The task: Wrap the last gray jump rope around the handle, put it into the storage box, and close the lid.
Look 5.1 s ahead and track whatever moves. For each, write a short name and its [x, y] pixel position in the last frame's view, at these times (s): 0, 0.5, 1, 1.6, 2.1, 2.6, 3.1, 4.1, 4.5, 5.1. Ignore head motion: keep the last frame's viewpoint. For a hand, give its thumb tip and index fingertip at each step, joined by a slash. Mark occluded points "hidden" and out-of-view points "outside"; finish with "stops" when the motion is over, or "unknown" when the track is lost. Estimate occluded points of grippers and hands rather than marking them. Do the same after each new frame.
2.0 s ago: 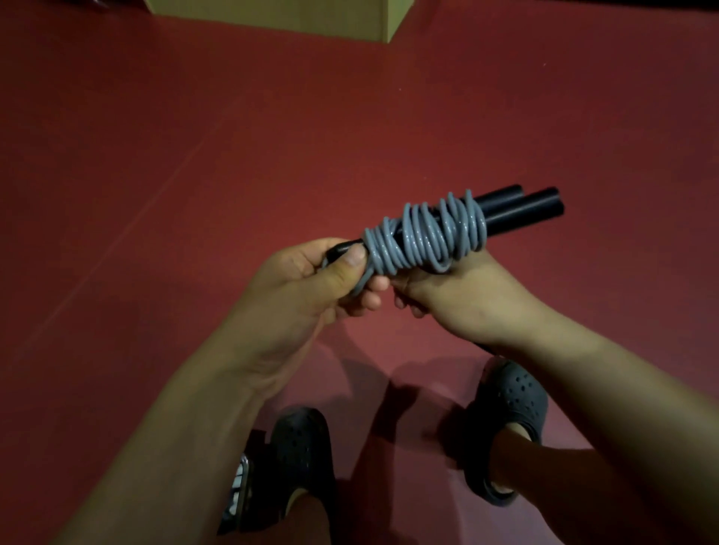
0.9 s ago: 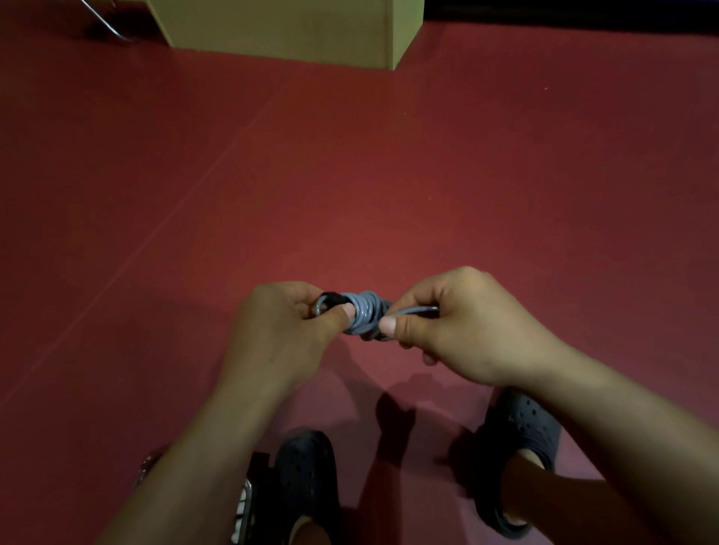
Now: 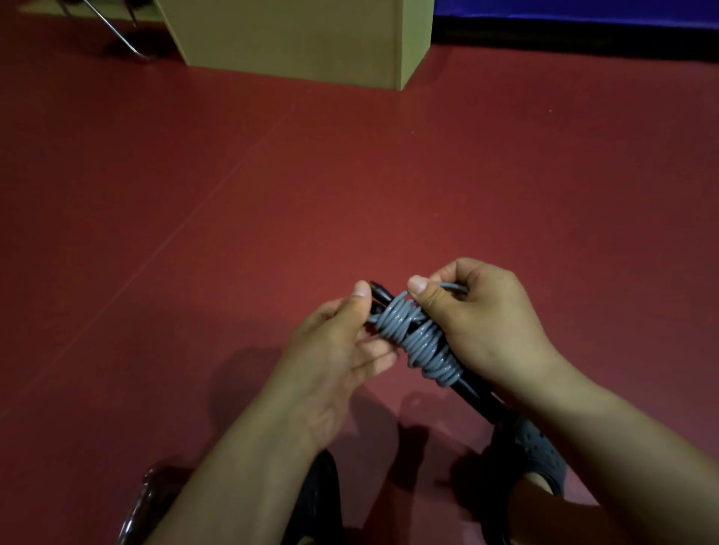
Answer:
gray jump rope with black handles: [425, 343] [396, 342] [371, 343] [371, 341] [398, 345] [385, 359] [391, 365] [384, 371] [393, 367] [374, 369]
left hand: [371, 282]/[384, 301] [404, 271]/[435, 294] [369, 252]/[409, 298] [386, 267]/[407, 312] [387, 279]/[417, 299] [397, 283]/[410, 312] [400, 299]/[410, 325] [403, 299]/[399, 324] [413, 296]/[410, 320] [393, 293]/[393, 332]
right hand: [409, 275]/[427, 296] [394, 285]/[396, 297] [402, 259]/[426, 305] [409, 275]/[416, 285] [421, 268]/[416, 256] [408, 278]/[404, 259] [415, 286]/[414, 283] [402, 290]/[407, 291] [403, 279]/[410, 284] [399, 273]/[384, 292]

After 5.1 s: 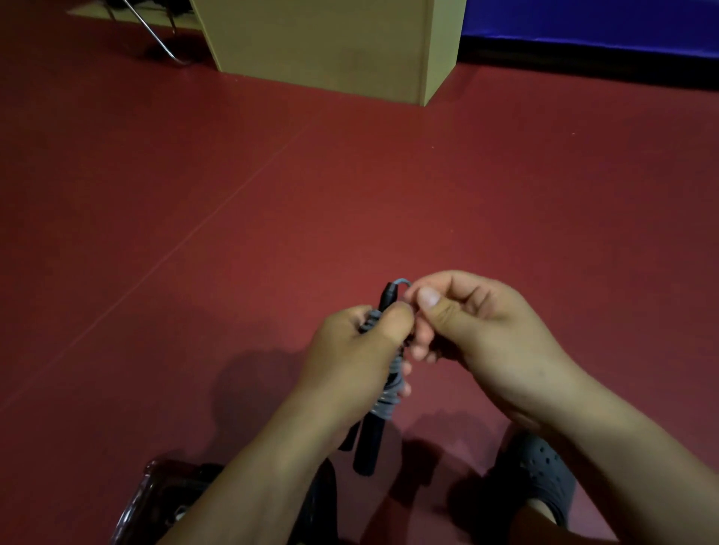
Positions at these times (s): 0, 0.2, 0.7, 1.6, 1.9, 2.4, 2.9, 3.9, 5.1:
gray jump rope with black handles: [386, 380] [383, 375] [386, 381] [284, 382] [169, 444] outside outside outside hidden
dark translucent storage box lid: hidden hidden hidden [120, 540] [120, 540] [120, 540] [120, 540] outside outside
left hand: [411, 306]/[408, 344] [410, 287]/[410, 332] [421, 293]/[423, 339] [308, 301]/[306, 340] [160, 334]/[192, 375] [112, 519]/[147, 513] outside outside outside
right hand: [419, 287]/[403, 304] [444, 268]/[425, 277] [431, 300]/[404, 296] [350, 289]/[343, 304] [215, 333]/[202, 341] [133, 502]/[113, 511] outside [114, 506]/[137, 480] [193, 511]/[193, 481]

